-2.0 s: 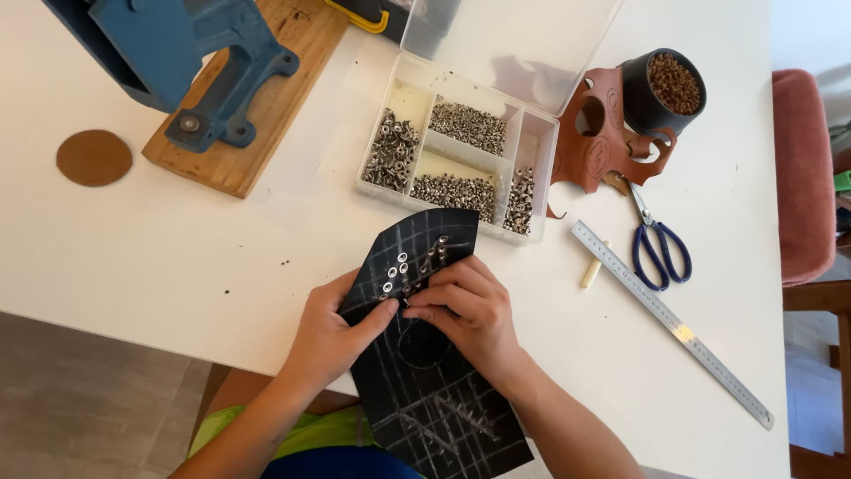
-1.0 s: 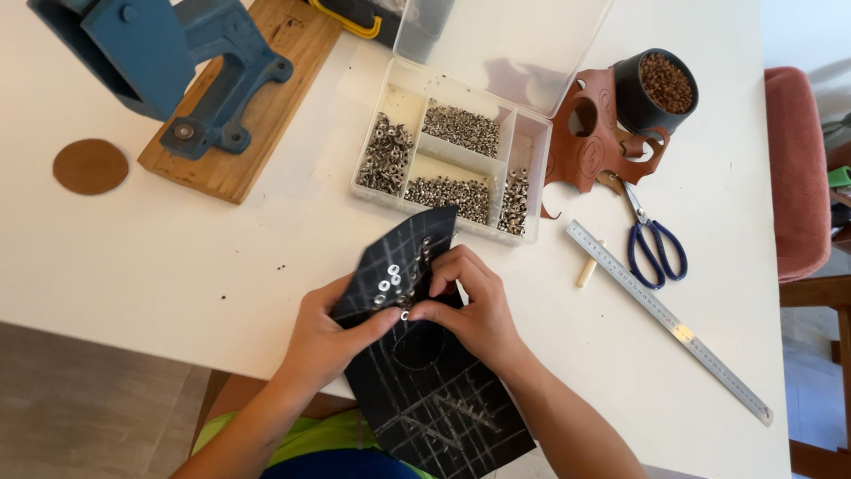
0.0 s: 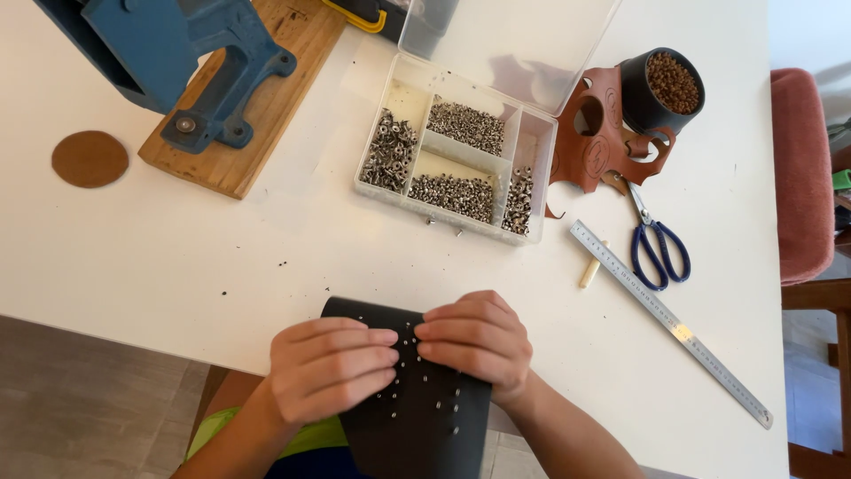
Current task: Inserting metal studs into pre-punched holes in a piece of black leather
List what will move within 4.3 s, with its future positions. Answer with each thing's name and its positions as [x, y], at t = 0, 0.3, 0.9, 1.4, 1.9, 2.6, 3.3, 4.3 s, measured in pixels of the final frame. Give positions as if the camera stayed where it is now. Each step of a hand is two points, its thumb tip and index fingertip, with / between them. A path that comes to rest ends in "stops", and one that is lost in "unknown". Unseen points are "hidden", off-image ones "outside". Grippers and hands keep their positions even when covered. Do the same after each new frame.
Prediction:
black leather piece: [410, 386] [393, 373] [371, 352] [384, 316] [364, 273] stops
silver stud cap: hidden hidden hidden hidden hidden [527, 200] [524, 264] [437, 298]
left hand: [386, 372]/[395, 376] [376, 433]/[390, 411] [406, 432]/[421, 407] [456, 438]/[464, 403] [476, 414]/[483, 388] [414, 337]/[398, 321] [386, 346]/[405, 270] [400, 312]/[418, 313]
right hand: [445, 360]/[421, 347] [448, 379]/[438, 389] [426, 319]/[417, 288] [499, 348]/[503, 371] [502, 233]/[518, 218] [526, 208]/[527, 202] [523, 264]/[529, 265] [444, 291]/[439, 296]

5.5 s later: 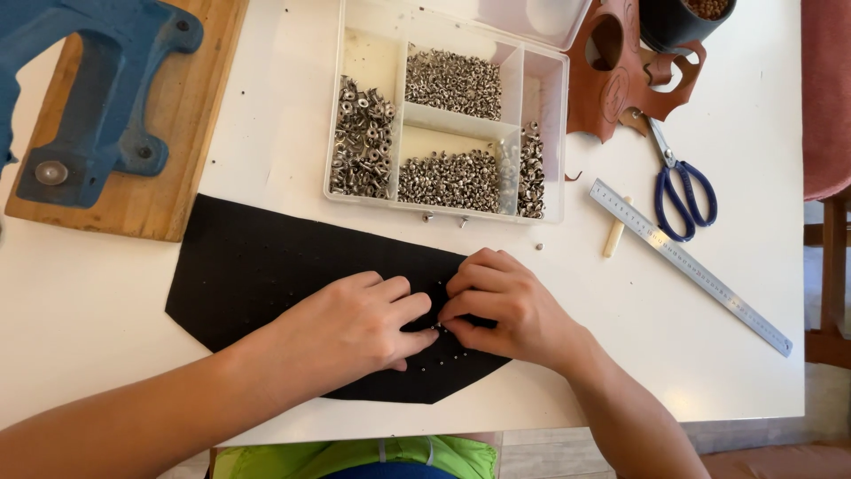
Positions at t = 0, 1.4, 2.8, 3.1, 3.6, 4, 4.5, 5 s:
silver stud cap: [539, 246] [539, 246] [531, 252] [448, 332] stops
left hand: [399, 362]/[419, 334] [391, 362]/[417, 324] [393, 365]/[419, 327] [395, 366]/[415, 319] [398, 365]/[428, 315] [403, 366]/[437, 318] [404, 360]/[432, 306] [406, 360]/[413, 317]
right hand: [441, 316]/[444, 317] [445, 322]/[461, 338] [540, 255]/[534, 256] [453, 344]/[453, 337] [451, 349]/[442, 339] [446, 348]/[446, 339] [450, 347]/[449, 342] [447, 341]/[449, 336]

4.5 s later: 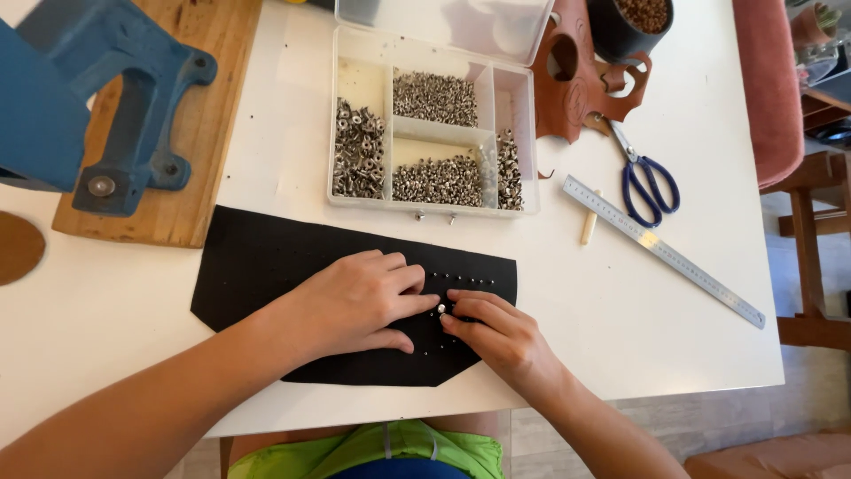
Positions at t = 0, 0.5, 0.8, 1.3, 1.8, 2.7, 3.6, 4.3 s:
left hand: [408, 349]/[431, 297] [410, 346]/[414, 307] [407, 343]/[416, 305] [414, 340]/[436, 309] [414, 338]/[437, 305] [414, 339]/[440, 305] [421, 357]/[439, 319] [404, 279]/[408, 244]
right hand: [450, 327]/[449, 323] [446, 323]/[448, 318] [440, 323]/[443, 325] [440, 326]/[444, 325] [453, 314]/[452, 310] [445, 331]/[448, 319] [457, 324]/[449, 304] [489, 317]/[496, 287]

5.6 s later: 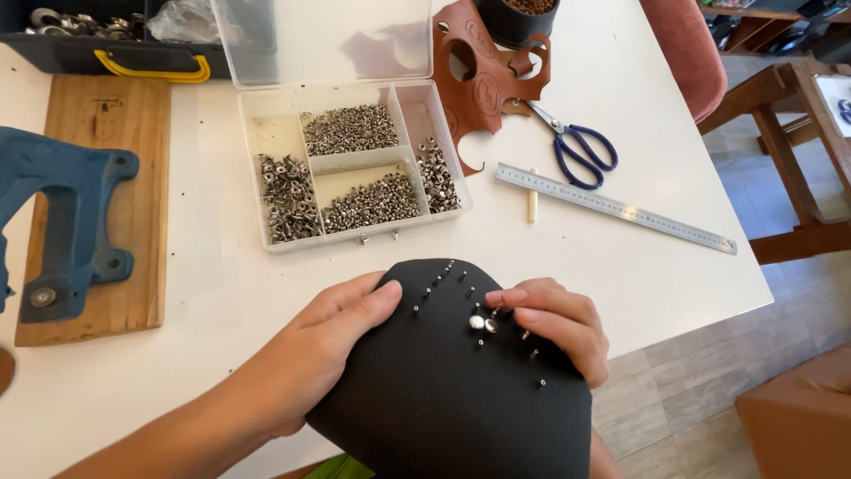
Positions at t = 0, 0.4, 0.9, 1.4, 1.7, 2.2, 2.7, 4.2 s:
black leather piece: [452, 379] [474, 382] [482, 379] [424, 366] [363, 376] [362, 344] [361, 342] [373, 356]
silver stud cap: [476, 322] [499, 340] [509, 365] [444, 384] [391, 354] [405, 332] [405, 332] [426, 342]
silver stud cap: [491, 325] [514, 343] [526, 370] [457, 391] [395, 362] [404, 343] hidden [429, 351]
left hand: [399, 287]/[439, 299] [414, 318]/[460, 320] [419, 334]/[473, 331] [394, 325]/[374, 349] [358, 302]/[370, 304] [379, 397]/[381, 334] [391, 385]/[412, 337] [338, 318]/[326, 280]
right hand: [534, 334]/[521, 316] [535, 335]/[515, 337] [554, 359]/[536, 368] [482, 402]/[482, 412] [408, 388]/[401, 383] [422, 392]/[424, 349] [420, 358]/[412, 327] [465, 313]/[466, 282]

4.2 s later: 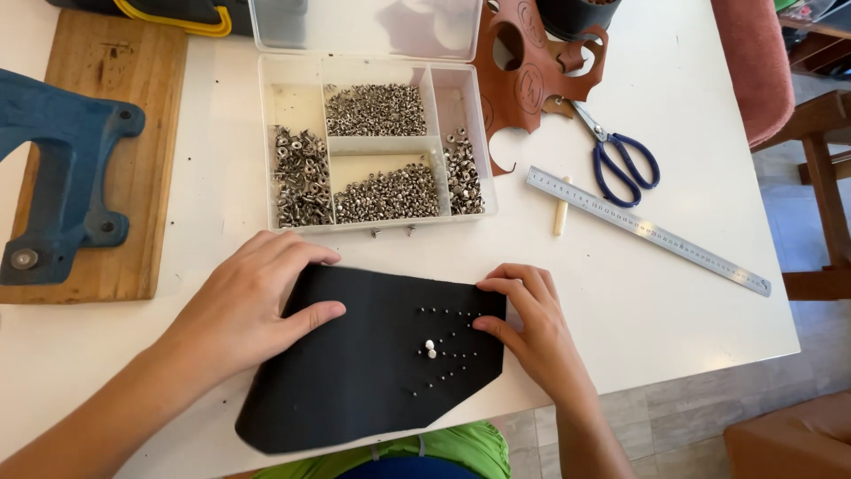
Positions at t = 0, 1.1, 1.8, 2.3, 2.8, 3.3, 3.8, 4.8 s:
black leather piece: [372, 353] [320, 354] [306, 357] [294, 367] stops
silver stud cap: [429, 345] [388, 346] stops
silver stud cap: [432, 354] [393, 354] stops
silver stud cap: hidden hidden [456, 136] [382, 309] [375, 310] [368, 313] stops
silver stud cap: hidden hidden hidden hidden hidden hidden [458, 170] [421, 300]
left hand: [340, 309]/[333, 267] [379, 409]/[394, 283] [349, 311]/[330, 295] [348, 299]/[329, 300] [349, 301]/[331, 295] [351, 302]/[334, 297] [346, 303]/[327, 301] [341, 306]/[340, 294]
right hand: [475, 318]/[480, 286] [482, 174]/[472, 160] [451, 156]/[449, 164] [377, 315]/[369, 315] [368, 316]/[367, 322] [358, 329]/[363, 331] [464, 177]/[457, 172] [428, 298]/[419, 292]

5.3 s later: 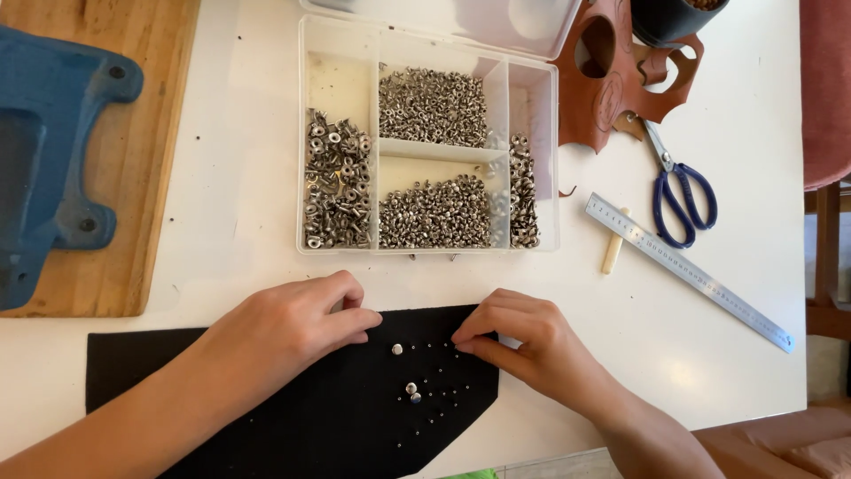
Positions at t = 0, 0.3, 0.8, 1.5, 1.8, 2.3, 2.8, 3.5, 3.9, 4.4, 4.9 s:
silver stud cap: hidden hidden hidden hidden [511, 217] [479, 344] [450, 352] stops
right hand: [461, 344]/[457, 341] [458, 346]/[457, 339] [453, 345]/[471, 334] [497, 217]/[506, 212] [519, 218]/[510, 216] [486, 348]/[481, 342] [447, 358]/[451, 348] [455, 359]/[456, 352] [458, 370]/[453, 357] [506, 243]/[506, 219] [508, 231]/[505, 219]

